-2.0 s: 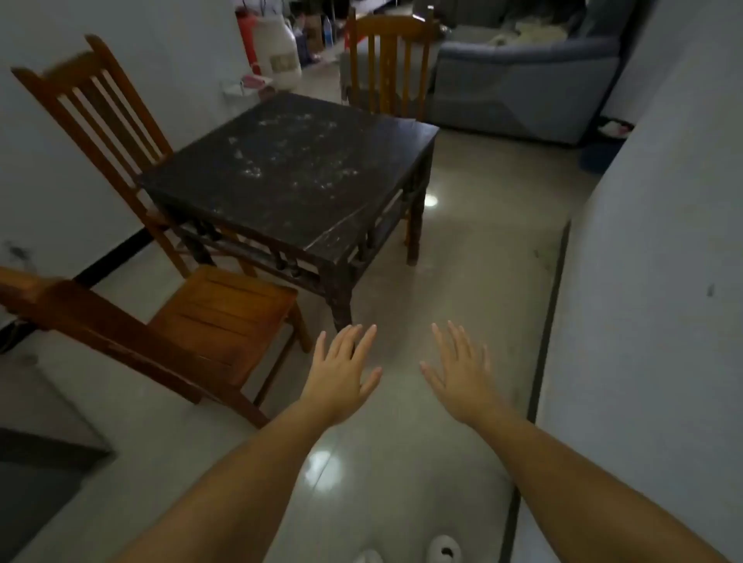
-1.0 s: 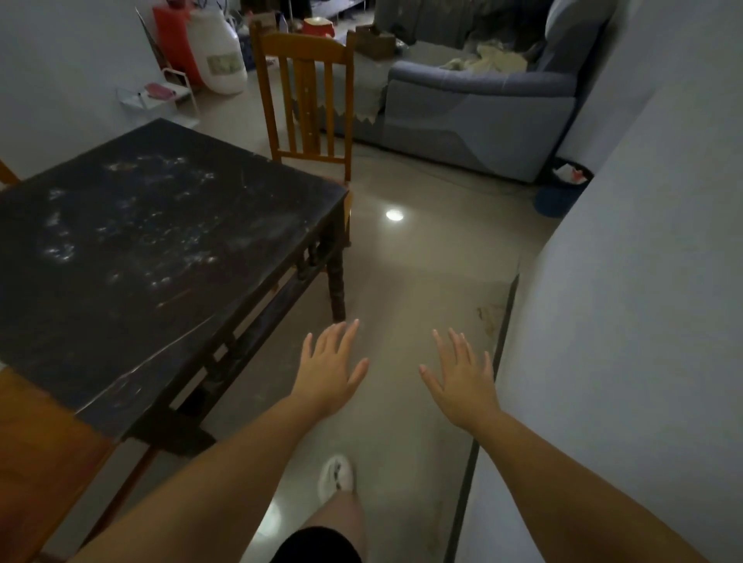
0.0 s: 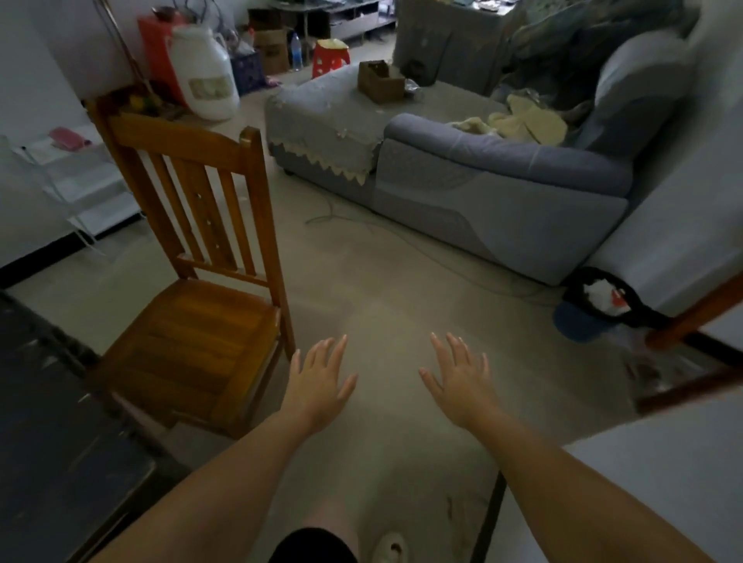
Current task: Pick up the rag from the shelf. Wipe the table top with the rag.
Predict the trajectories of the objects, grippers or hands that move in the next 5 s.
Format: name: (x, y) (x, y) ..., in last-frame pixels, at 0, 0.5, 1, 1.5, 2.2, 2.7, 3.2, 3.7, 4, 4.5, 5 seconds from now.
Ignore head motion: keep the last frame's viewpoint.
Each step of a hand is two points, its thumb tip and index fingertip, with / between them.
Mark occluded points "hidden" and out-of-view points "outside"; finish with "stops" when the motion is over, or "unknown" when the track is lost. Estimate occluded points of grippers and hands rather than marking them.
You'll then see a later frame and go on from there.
pink rag: (69, 139) (69, 139) (69, 139) (69, 139) (69, 139) (64, 137) (68, 137) (13, 106) (58, 106) (211, 150) (305, 174)
left hand: (353, 367)/(342, 330) (346, 219)/(334, 201) (304, 126)/(285, 125) (192, 102)/(169, 104) (74, 104)/(64, 116) (73, 155)/(62, 158) (62, 145)/(56, 152) (24, 117)/(11, 133) (115, 123)/(109, 143) (262, 136)/(268, 152) (337, 165)/(347, 194)
right hand: (422, 366)/(435, 332) (384, 209)/(388, 189) (329, 129)/(324, 116) (216, 89)/(209, 91) (85, 92)/(77, 89) (59, 142)/(54, 134) (74, 135)/(62, 135) (19, 100)/(12, 110) (64, 99)/(58, 112) (214, 148)/(213, 149) (305, 164)/(308, 181)

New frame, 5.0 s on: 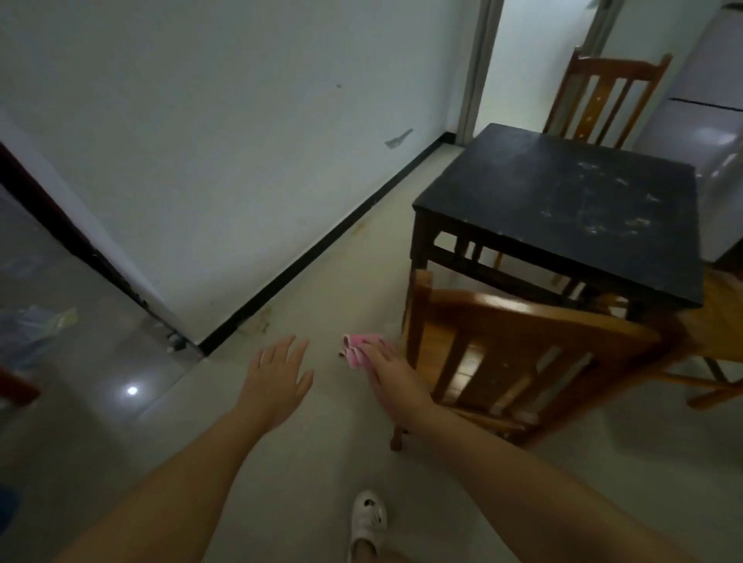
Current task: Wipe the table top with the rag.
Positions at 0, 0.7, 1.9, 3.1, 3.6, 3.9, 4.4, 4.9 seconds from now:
pink rag: (361, 349) (328, 186) (512, 161) (646, 237) (622, 230) (643, 234) (678, 281) (659, 242)
left hand: (311, 367)/(302, 341) (280, 183)/(280, 173) (486, 135)/(503, 143) (581, 193)/(595, 202) stops
right hand: (361, 354)/(355, 340) (326, 187)/(326, 182) (504, 161)/(518, 159) (628, 237)/(652, 229) (604, 229)/(609, 221) (629, 236)/(645, 231) (657, 272)/(675, 284) (643, 239)/(661, 241)

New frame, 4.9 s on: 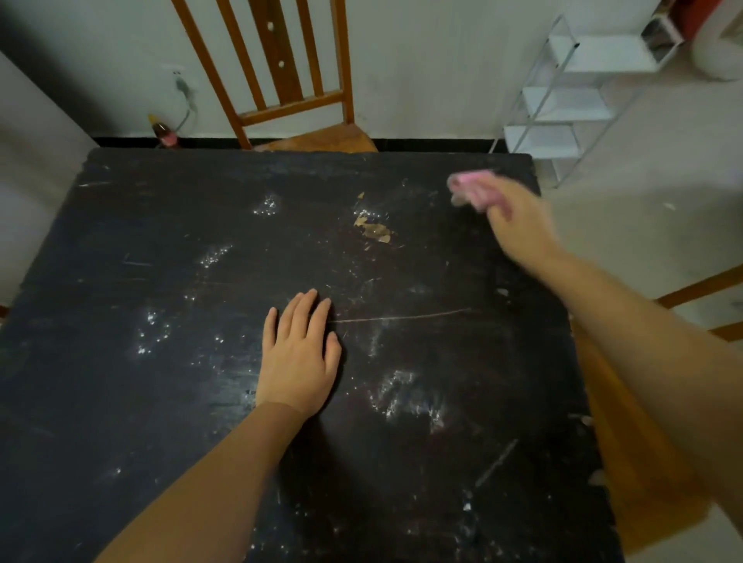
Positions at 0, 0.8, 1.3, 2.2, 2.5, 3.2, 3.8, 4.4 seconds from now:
pink rag: (476, 190) (374, 172) (332, 155) (175, 284) (198, 202) (143, 175) (90, 159) (74, 183)
left hand: (332, 331)/(324, 301) (201, 320)/(197, 294) (207, 319)/(204, 298) (99, 333)/(107, 310) (101, 330)/(110, 309) (43, 336)/(59, 307) outside/(16, 317) outside
right hand: (494, 209)/(471, 188) (387, 189)/(372, 170) (351, 169)/(326, 146) (204, 289)/(171, 280) (229, 211)/(196, 188) (169, 181)/(140, 159) (111, 165)/(77, 144) (89, 191)/(72, 182)

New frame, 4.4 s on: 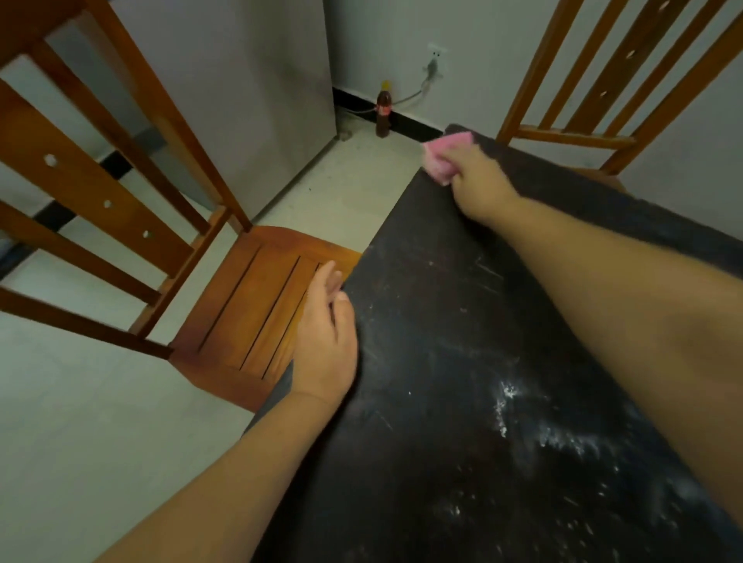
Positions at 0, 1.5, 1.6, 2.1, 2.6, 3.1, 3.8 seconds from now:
pink rag: (446, 157) hidden (462, 382) outside (595, 550) (630, 439) outside
left hand: (340, 286)/(338, 259) (361, 386)/(340, 347) (372, 392)/(352, 349) (398, 393)/(377, 350) (493, 411)/(475, 364) (487, 407)/(479, 360) (488, 408)/(479, 363)

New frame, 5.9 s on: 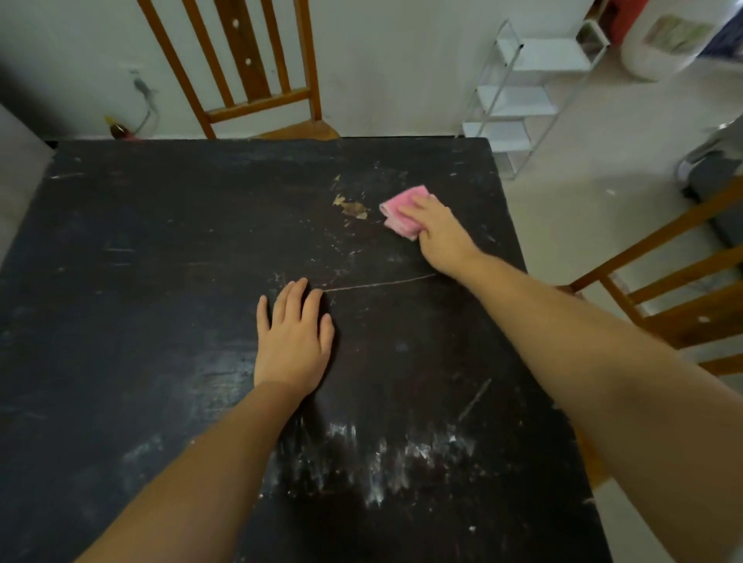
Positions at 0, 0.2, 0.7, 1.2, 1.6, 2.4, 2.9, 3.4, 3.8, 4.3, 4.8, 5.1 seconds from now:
pink rag: (405, 211) (371, 358) (366, 293) (470, 244) (486, 272) (504, 364) (495, 347) (526, 439) outside outside (429, 533) (360, 483)
left hand: (327, 313)/(314, 292) (325, 313)/(311, 287) (323, 313)/(313, 288) (327, 314)/(314, 286) (321, 313)/(313, 286) (334, 391)/(322, 355) outside/(273, 522) outside/(278, 522) outside/(281, 517) outside/(274, 542) outside outside
right hand: (426, 226)/(403, 206) (404, 368)/(359, 349) (404, 302)/(362, 278) (493, 263)/(464, 238) (504, 290)/(475, 260) (517, 390)/(501, 345) (513, 368)/(493, 331) (548, 469)/(527, 422) outside/(436, 559) outside outside/(415, 515) (394, 522)/(362, 469)

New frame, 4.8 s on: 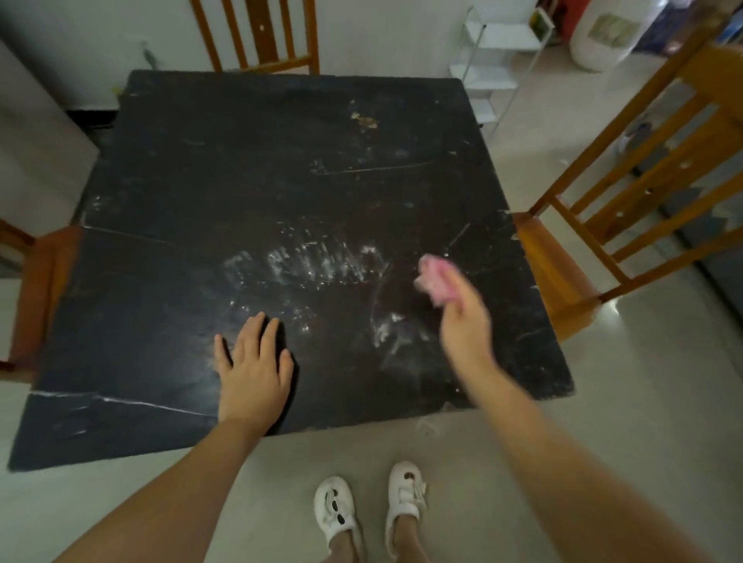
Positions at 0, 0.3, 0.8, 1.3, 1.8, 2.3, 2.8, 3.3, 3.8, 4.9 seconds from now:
pink rag: (437, 280) (387, 280) (369, 217) (337, 195) (286, 221) (259, 298) (249, 362) (212, 371) (170, 377) (115, 432)
left hand: (286, 349)/(273, 326) (285, 349)/(271, 327) (284, 347)/(271, 323) (283, 347)/(270, 324) (260, 347)/(246, 320) (197, 360)/(183, 345) (191, 361)/(174, 342) (119, 378)/(96, 362) (62, 395)/(43, 385) outside/(1, 408)
right hand: (442, 304)/(428, 270) (411, 301)/(388, 271) (391, 232)/(368, 214) (362, 204)/(332, 189) (317, 229)/(288, 216) (297, 292)/(254, 284) (279, 342)/(236, 351) (244, 356)/(201, 372) (215, 361)/(157, 380) (162, 406)/(98, 437)

